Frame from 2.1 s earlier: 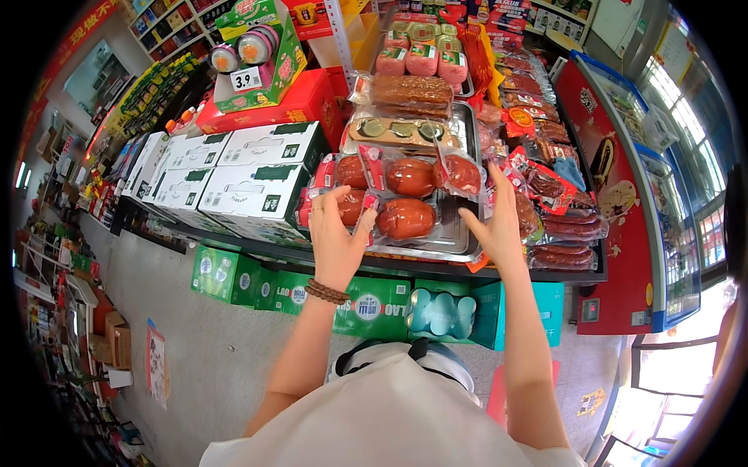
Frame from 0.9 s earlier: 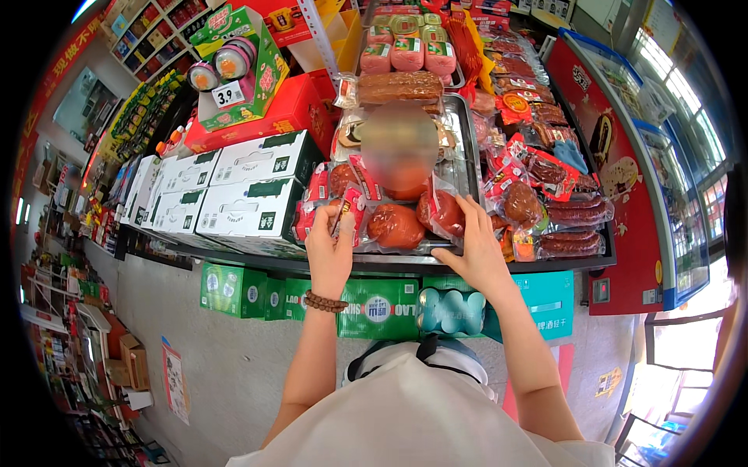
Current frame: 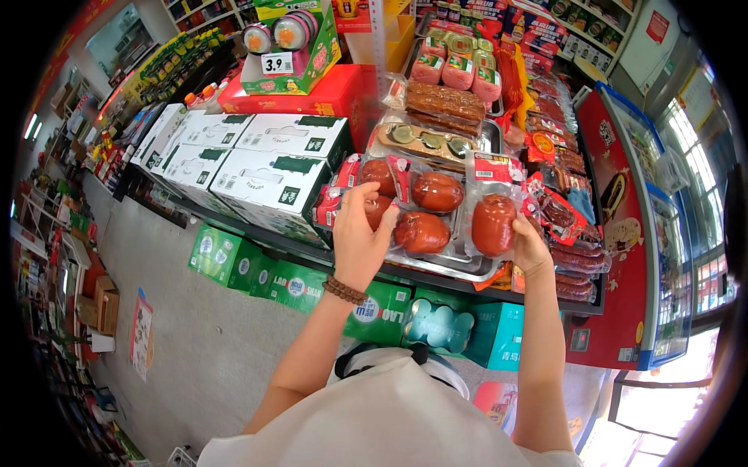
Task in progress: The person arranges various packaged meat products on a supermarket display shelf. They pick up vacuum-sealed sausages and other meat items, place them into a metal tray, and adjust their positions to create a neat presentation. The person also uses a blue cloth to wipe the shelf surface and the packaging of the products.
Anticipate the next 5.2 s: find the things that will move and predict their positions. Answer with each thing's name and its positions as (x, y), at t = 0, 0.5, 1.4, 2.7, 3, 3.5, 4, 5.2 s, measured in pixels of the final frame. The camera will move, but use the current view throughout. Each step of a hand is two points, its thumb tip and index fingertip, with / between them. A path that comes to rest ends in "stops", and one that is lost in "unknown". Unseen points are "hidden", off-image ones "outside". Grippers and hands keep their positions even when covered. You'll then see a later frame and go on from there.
round red ham in clear pack with red label: (493, 217) (455, 229) (460, 234) stops
round red ham in clear pack with white flap: hidden hidden hidden (493, 206) (499, 199) (575, 220) (546, 268) (472, 194)
left hand: (395, 212)/(377, 187) (436, 206)/(431, 200) (381, 276)/(364, 250) (362, 307)/(357, 300) (375, 301)/(370, 293) (473, 299)/(465, 263) (518, 294)/(526, 249) (470, 201)/(460, 164)
right hand: (513, 222)/(489, 204) (477, 233)/(473, 208) (493, 285)/(512, 272) (482, 221)/(501, 202) (493, 207)/(496, 204) (604, 198)/(602, 199) (624, 249)/(601, 233) (469, 218)/(471, 174)

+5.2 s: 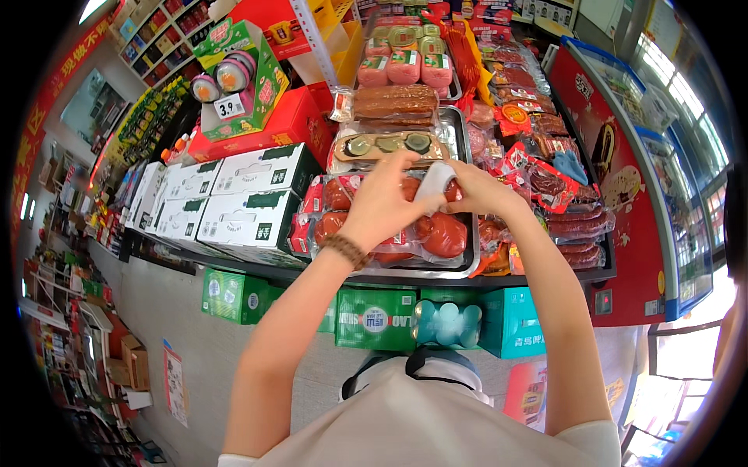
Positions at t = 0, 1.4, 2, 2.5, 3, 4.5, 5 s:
round red ham in clear pack with white flap: (442, 187) (426, 185) (452, 192) stops
left hand: (433, 197)/(416, 161) (406, 156)/(404, 163) (468, 193)/(445, 130) (486, 376)/(482, 337) (579, 381)/(572, 349) unknown
right hand: (447, 212)/(439, 165) (440, 205)/(439, 163) (481, 326)/(498, 301) (509, 384)/(521, 368) (568, 377)/(573, 362) (699, 181)/(695, 173) (692, 107)/(685, 94)

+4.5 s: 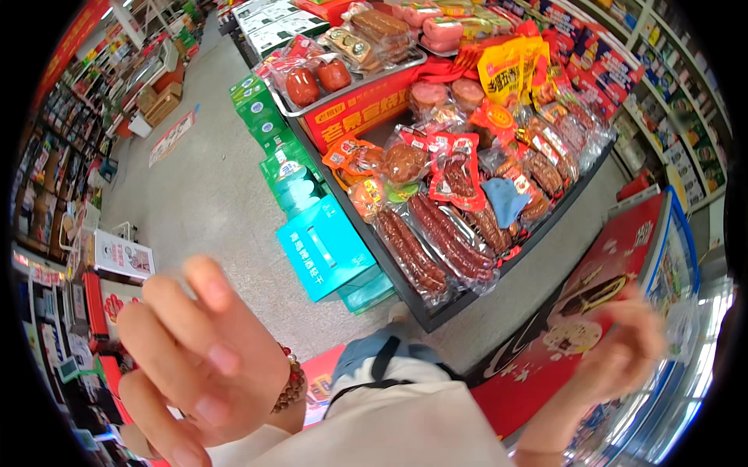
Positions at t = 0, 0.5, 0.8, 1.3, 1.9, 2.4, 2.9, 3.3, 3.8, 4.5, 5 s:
round brown meat in clear vacuum pack: (403, 160) (403, 160) (403, 160) (403, 160) (403, 160) (403, 160) (408, 158) (418, 161) (363, 205) (398, 274) (400, 267)
left hand: (164, 466)/(221, 455) (156, 374)/(238, 345) (274, 363)/(585, 379) unknown
right hand: (614, 339)/(619, 317) (693, 172)/(688, 141) (656, 126)/(651, 103) (656, 108)/(650, 87) (631, 91)/(626, 67) (606, 74)/(600, 35) (442, 176)/(443, 169) (434, 160)/(439, 167) (386, 205)/(382, 192) (381, 172)/(391, 149) (375, 152)/(378, 132)

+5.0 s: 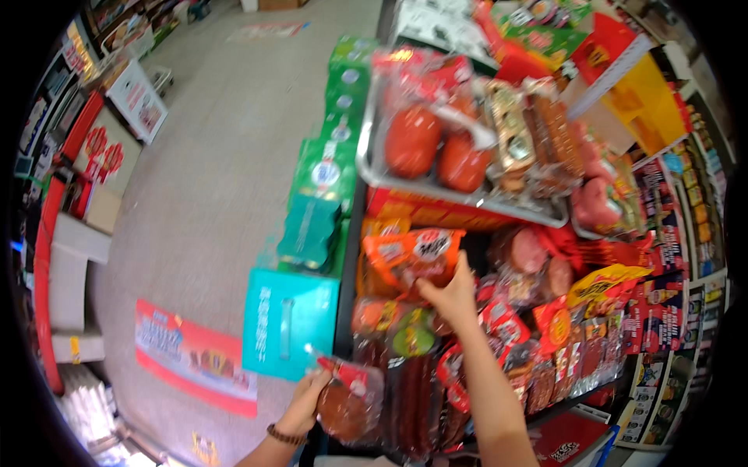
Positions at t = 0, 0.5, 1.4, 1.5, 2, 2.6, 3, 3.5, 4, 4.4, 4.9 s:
round brown meat in clear vacuum pack: (347, 404) (367, 414) (367, 413) (365, 412) (365, 413) (366, 413) (366, 413) (364, 413) (368, 399) (371, 329) (382, 328)
orange packs of pig trotters: (413, 259) (394, 284) (386, 275) (393, 275) (457, 254) (404, 231) stops
dark brown meat in clear vacuum pack: (456, 318) (456, 318) (456, 318) (456, 318) (456, 318) (456, 318) (456, 318) (456, 318) (456, 318) (456, 318) (446, 305)
left hand: (329, 369)/(338, 372) (350, 381)/(370, 390) (355, 380)/(365, 385) (354, 381)/(364, 387) (354, 381)/(365, 387) (355, 381)/(368, 384) (355, 382)/(369, 384) (354, 382)/(366, 385) (346, 366)/(357, 370) (341, 302)/(355, 309) (360, 301)/(368, 310)
right hand: (419, 279)/(442, 254) (395, 271)/(400, 253) (388, 259)/(392, 254) (399, 262)/(404, 251) (464, 259)/(476, 238) (410, 232)/(428, 214) (405, 242)/(432, 231) (402, 243)/(430, 234) (414, 276)/(442, 257) (459, 340)/(472, 323) (443, 319)/(452, 284)

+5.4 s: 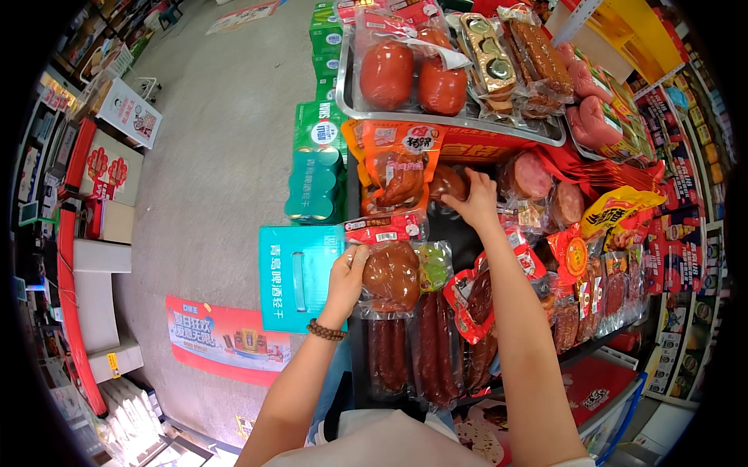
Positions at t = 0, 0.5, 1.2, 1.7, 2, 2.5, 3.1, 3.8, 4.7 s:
round brown meat in clear vacuum pack: (390, 267) (392, 266) (453, 236) (470, 199) (477, 203) (470, 206) (477, 218) stops
red-bordered pack of dark meat: (485, 292) (485, 292) (485, 292) (485, 292) (505, 273) (509, 277) (426, 328) (353, 323) (375, 312)
lumpy brown meat in clear vacuum pack: hidden hidden hidden (508, 240) (508, 240) (508, 240) (508, 240) (502, 249) (531, 206)
left hand: (365, 246)/(373, 256) (364, 246)/(373, 255) (422, 210)/(427, 218) (460, 197)/(447, 183) (464, 204)/(454, 200) (454, 212)/(437, 207) (411, 325)/(415, 302) (336, 313)/(345, 308) (361, 303)/(365, 286)
right hand: (447, 198)/(473, 168) (447, 212)/(465, 190) (462, 310)/(476, 286) (479, 322)/(490, 306) (510, 298)/(513, 295) (519, 290)/(521, 292) (459, 351)/(444, 325) (498, 251)/(511, 248) (564, 201)/(567, 202)

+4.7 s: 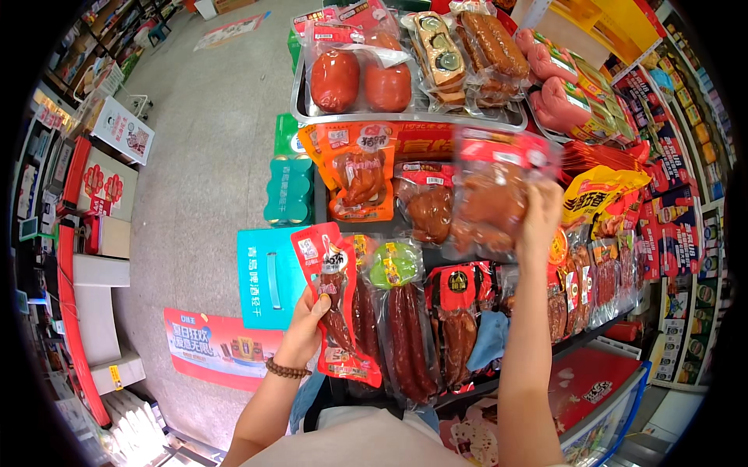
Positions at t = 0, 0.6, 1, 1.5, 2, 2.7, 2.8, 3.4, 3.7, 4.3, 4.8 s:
red-bordered pack of dark meat: (337, 304) (328, 311) (331, 317) (328, 320) (317, 282) (370, 163) (371, 172) (364, 182) stops
lumpy brown meat in clear vacuum pack: (497, 195) (439, 175) (435, 181) (434, 182) (429, 198) (430, 197) stops
left hand: (325, 296)/(334, 282) (316, 304)/(327, 295) (320, 310)/(329, 302) (318, 313)/(327, 304) (313, 282)/(301, 262) (349, 169)/(349, 158) (346, 175)/(345, 167) (342, 176)/(337, 165) (342, 182)/(329, 172) (364, 248)/(355, 232) (344, 279)/(336, 264)
right hand: (534, 188)/(538, 189) (452, 182)/(473, 161) (426, 212)/(433, 173) (410, 215)/(404, 192) (429, 246)/(413, 220) (392, 196)/(392, 182) (392, 196)/(392, 185) (385, 206)/(389, 201) (392, 216)/(401, 199) (423, 226)/(455, 191) (395, 254)/(416, 231)

